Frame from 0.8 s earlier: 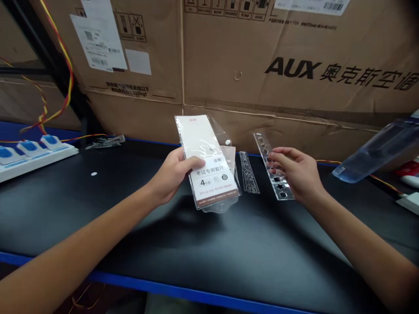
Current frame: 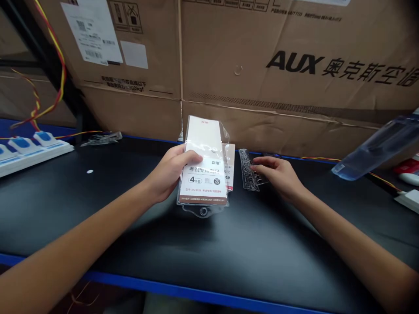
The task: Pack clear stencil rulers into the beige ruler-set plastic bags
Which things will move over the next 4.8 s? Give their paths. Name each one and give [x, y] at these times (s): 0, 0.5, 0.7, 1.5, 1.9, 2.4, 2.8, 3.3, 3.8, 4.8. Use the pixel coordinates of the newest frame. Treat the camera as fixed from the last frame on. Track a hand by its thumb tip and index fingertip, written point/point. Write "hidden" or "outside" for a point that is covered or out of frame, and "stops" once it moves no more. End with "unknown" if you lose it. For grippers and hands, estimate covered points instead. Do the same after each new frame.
beige ruler-set plastic bag: [204, 163] [205, 164] [206, 165] [207, 165] [208, 166] [209, 166] [209, 169] stops
clear stencil ruler: [259, 170] [255, 170] [252, 169] [249, 170] stops
left hand: [204, 158]/[207, 154] [207, 161]/[210, 156] [208, 163]/[211, 159] [209, 164]/[210, 161] [211, 166]/[211, 161] [212, 168]/[213, 163] [213, 170]/[216, 163] [214, 170]/[217, 162] [212, 169]/[215, 162] [215, 172]/[217, 165]
right hand: [252, 167]/[252, 162] [251, 171]/[252, 161] [249, 173]/[249, 164] [243, 179]/[246, 166] [243, 179]/[246, 169] [243, 184]/[246, 165] [245, 185]/[245, 184] [244, 186]/[244, 183] [243, 186]/[242, 179] [244, 184]/[244, 178]

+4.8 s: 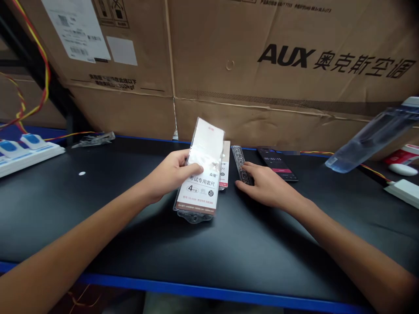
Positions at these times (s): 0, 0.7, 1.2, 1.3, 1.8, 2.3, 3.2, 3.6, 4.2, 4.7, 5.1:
right hand: [239, 181]/[238, 175] [246, 185]/[234, 177] [244, 185]/[235, 180] [244, 185]/[235, 180] [246, 185]/[236, 182] [245, 184]/[235, 179] [247, 184]/[238, 176] [248, 186]/[240, 176] [247, 189]/[241, 177] stops

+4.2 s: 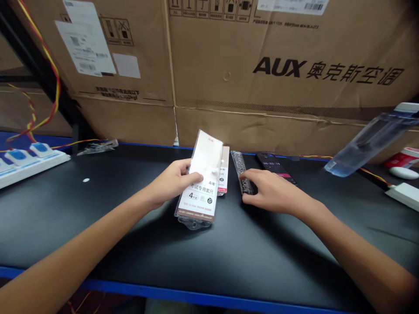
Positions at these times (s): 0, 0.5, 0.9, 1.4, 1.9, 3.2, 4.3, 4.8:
right hand: [246, 194]/[240, 182] [246, 194]/[240, 184] [244, 195]/[237, 175] [244, 194]/[236, 175] [245, 196]/[234, 177] [244, 197]/[235, 181] stops

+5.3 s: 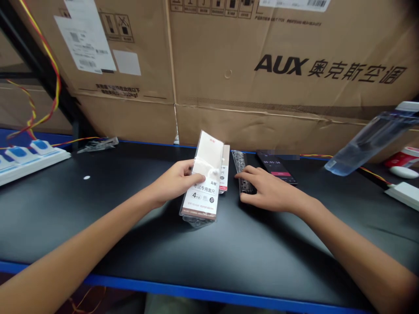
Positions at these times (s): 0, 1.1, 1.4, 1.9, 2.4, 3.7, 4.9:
beige ruler-set plastic bag: [205, 176] [207, 165] [210, 165] [208, 163] [210, 165] [207, 168] [207, 168]
left hand: [209, 179]/[213, 171] [211, 184]/[200, 151] [214, 185]/[204, 162] [207, 176]/[208, 169] [207, 176]/[210, 169] [186, 167]/[184, 157] [189, 166]/[188, 158]
right hand: [243, 194]/[234, 179] [243, 192]/[235, 180] [243, 192]/[235, 180] [243, 192]/[235, 180] [243, 193]/[234, 180] [251, 168]/[246, 163] [252, 200]/[252, 172]

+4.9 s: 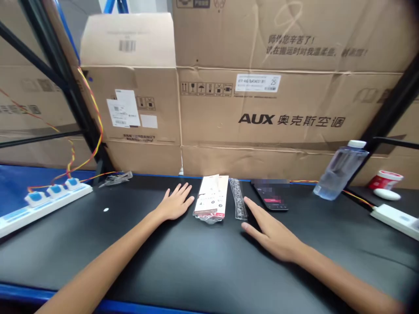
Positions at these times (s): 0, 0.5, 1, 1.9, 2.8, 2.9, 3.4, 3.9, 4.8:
beige ruler-set plastic bag: [209, 196] [210, 197] [203, 188] [209, 199] [204, 192] [203, 192] [205, 192] [210, 197] [217, 207]
clear stencil ruler: [239, 199] [239, 199] [249, 199] [230, 220] [232, 205] [232, 206] [233, 207] [231, 204] [230, 206]
left hand: [193, 196]/[192, 188] [211, 195]/[201, 188] [206, 189]/[208, 184] [225, 199]/[217, 189] [212, 189]/[211, 186] [211, 189]/[210, 186] [214, 192]/[213, 186] [221, 199]/[220, 194] [227, 207]/[228, 201]
right hand: [247, 226]/[246, 200] [240, 202]/[242, 203] [248, 193]/[250, 189] [227, 220]/[219, 213] [233, 212]/[229, 210] [233, 212]/[229, 212] [233, 213]/[229, 213] [232, 212]/[229, 215] [229, 213]/[230, 220]

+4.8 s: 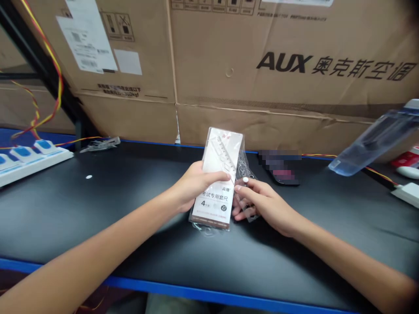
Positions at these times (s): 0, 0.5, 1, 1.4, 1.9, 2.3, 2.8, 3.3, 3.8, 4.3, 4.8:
beige ruler-set plastic bag: [218, 179] [211, 169] [212, 173] [211, 172] [209, 171] [209, 170] [211, 171] [211, 169] [212, 174] [221, 192] [217, 197]
clear stencil ruler: [235, 177] [227, 164] [223, 169] [223, 170] [223, 170] [220, 170] [219, 171] [219, 169] [217, 171] [225, 184] [224, 187]
left hand: [233, 178]/[233, 171] [224, 163]/[222, 159] [224, 164]/[223, 161] [223, 164]/[222, 161] [223, 164]/[221, 162] [223, 163]/[221, 161] [225, 165]/[224, 163] [223, 161]/[222, 161] [224, 167]/[225, 165] [235, 181]/[238, 177] [224, 161]/[236, 177]
right hand: [234, 186]/[233, 193] [247, 177]/[248, 180] [240, 186]/[238, 184] [239, 206]/[229, 181] [242, 203]/[231, 199] [241, 199]/[231, 201] [232, 207]/[239, 205] [237, 203]/[237, 200] [235, 209]/[235, 202] [244, 193]/[234, 189] [248, 203]/[231, 199]

